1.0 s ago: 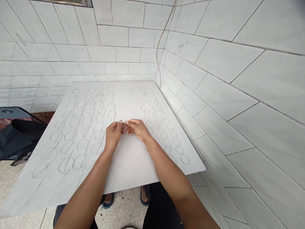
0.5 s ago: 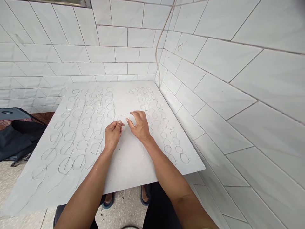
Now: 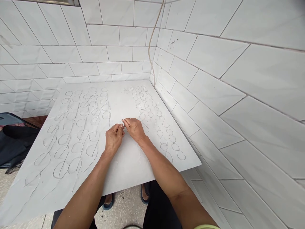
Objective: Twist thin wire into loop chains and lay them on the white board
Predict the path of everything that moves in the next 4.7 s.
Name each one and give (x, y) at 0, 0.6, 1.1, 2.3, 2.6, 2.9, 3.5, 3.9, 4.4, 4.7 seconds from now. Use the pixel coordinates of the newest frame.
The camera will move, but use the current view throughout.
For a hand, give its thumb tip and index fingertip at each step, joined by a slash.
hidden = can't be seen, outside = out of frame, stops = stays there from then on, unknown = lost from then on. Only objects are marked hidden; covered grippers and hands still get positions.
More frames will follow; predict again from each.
right hand: (123, 120)/(125, 127) (123, 121)/(122, 125) (125, 124)/(118, 121) (124, 120)/(121, 122) (126, 119)/(123, 122) (125, 122)/(123, 121) (127, 124)/(125, 120) (130, 116)/(127, 119) (126, 125)/(125, 123) (125, 120)/(126, 123)

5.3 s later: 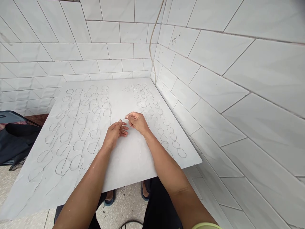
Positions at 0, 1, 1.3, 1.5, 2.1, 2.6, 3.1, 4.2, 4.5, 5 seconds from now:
thin wire twisted into a small loop: (124, 120) (122, 120) (121, 120) (120, 119) (119, 121) (118, 121) (121, 120) (121, 119) (122, 122) (118, 123)
left hand: (122, 119)/(126, 125) (120, 121)/(120, 125) (119, 120)/(119, 125) (118, 119)/(119, 124) (117, 120)/(118, 124) (115, 120)/(118, 124) (114, 119)/(120, 123) (119, 123)/(122, 127) (120, 122)/(123, 127) (116, 121)/(118, 129)
right hand: (126, 117)/(127, 120) (125, 116)/(125, 120) (124, 116)/(124, 120) (126, 114)/(124, 120) (122, 119)/(124, 124) (120, 120)/(123, 125) (126, 116)/(127, 122) (125, 117)/(127, 123) (124, 117)/(125, 123) (120, 121)/(125, 127)

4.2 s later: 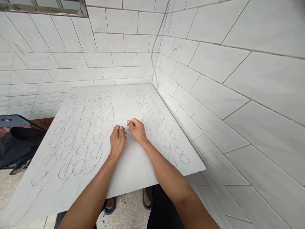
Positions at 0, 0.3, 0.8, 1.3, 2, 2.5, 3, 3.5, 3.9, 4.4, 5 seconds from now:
thin wire twisted into a small loop: (125, 124) (126, 127) (121, 128) (123, 125) (123, 126) (124, 127) (133, 107) (134, 102) stops
left hand: (122, 127)/(125, 131) (123, 127)/(127, 131) (119, 125)/(121, 134) (116, 125)/(121, 129) (119, 127)/(122, 129) (115, 125)/(119, 128) (124, 128)/(127, 131) (133, 133)/(134, 133) (133, 133)/(134, 132) (136, 136)/(136, 143) (136, 137)/(135, 142)
right hand: (128, 121)/(130, 127) (127, 122)/(128, 128) (124, 126)/(128, 131) (126, 123)/(128, 128) (126, 122)/(128, 128) (125, 125)/(127, 130) (132, 107)/(134, 108) (133, 104)/(133, 103) unknown

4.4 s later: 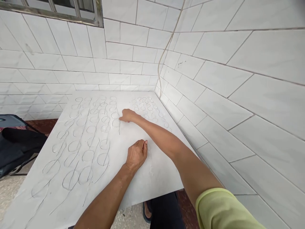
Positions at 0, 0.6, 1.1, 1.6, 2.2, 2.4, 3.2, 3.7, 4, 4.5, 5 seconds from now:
thin wire loop with long tails: (116, 123) (116, 120) (135, 126) (138, 126) (137, 126) (135, 126) (136, 125) (134, 126) (133, 127) stops
left hand: (146, 142)/(145, 150) (145, 143)/(144, 149) (135, 131)/(134, 129) (135, 129)/(137, 132) (135, 129)/(137, 133) (134, 129)/(136, 132) (134, 127)/(133, 130) (133, 130)/(133, 131) (132, 131)/(132, 129) (130, 130)/(129, 128) (131, 131)/(129, 128)
right hand: (122, 120)/(124, 119) (120, 124)/(120, 124) (139, 127)/(140, 126) (140, 127)/(140, 128) (142, 126)/(142, 128) (141, 127)/(140, 128) (140, 125)/(139, 128) (138, 128)/(136, 126) (138, 129)/(133, 127) (136, 131)/(133, 130) (135, 131)/(133, 132)

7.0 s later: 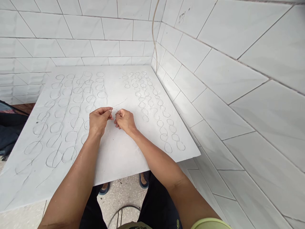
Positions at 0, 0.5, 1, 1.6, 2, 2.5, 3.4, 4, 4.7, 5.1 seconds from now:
thin wire loop with long tails: (115, 109) (114, 109) (116, 108) (116, 111) (114, 109) (115, 111) (113, 113) (116, 119) (114, 118) (117, 118)
left hand: (112, 111)/(113, 109) (112, 111)/(112, 109) (115, 111)/(115, 109) (114, 112)/(114, 111) (112, 111)/(112, 109) (114, 110)/(114, 110) (112, 112)/(112, 114) (113, 119)/(113, 120) (112, 115)/(113, 116) (113, 116)/(115, 118)
right hand: (117, 117)/(115, 117) (115, 117)/(115, 117) (119, 113)/(117, 114) (120, 116)/(115, 115) (119, 116)/(114, 115) (119, 116)/(114, 115) (119, 105)/(115, 110) (122, 106)/(119, 115) (127, 100)/(119, 109) (126, 101)/(123, 108)

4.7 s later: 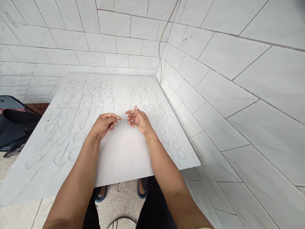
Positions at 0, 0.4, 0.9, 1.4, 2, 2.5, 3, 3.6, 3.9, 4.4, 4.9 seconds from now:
thin wire loop with long tails: (121, 122) (124, 122) (125, 124) (124, 121) (125, 120) (125, 117) (122, 116) (121, 118) (122, 117) (120, 117) (120, 119)
left hand: (120, 119)/(121, 120) (121, 120)/(122, 122) (122, 123)/(122, 125) (121, 121)/(121, 123) (122, 122)/(122, 124) (124, 119)/(123, 120) (120, 117)/(122, 113) (119, 117)/(121, 115) (120, 119)/(122, 122) (116, 119)/(117, 116) (114, 117)/(115, 118)
right hand: (135, 106)/(127, 114) (133, 108)/(130, 114) (134, 108)/(133, 116) (127, 114)/(126, 114) (128, 113)/(127, 112) (127, 113)/(128, 120) (125, 117)/(129, 123) (123, 120)/(126, 126) (126, 117)/(130, 122) (125, 119)/(124, 121) (123, 114)/(124, 118)

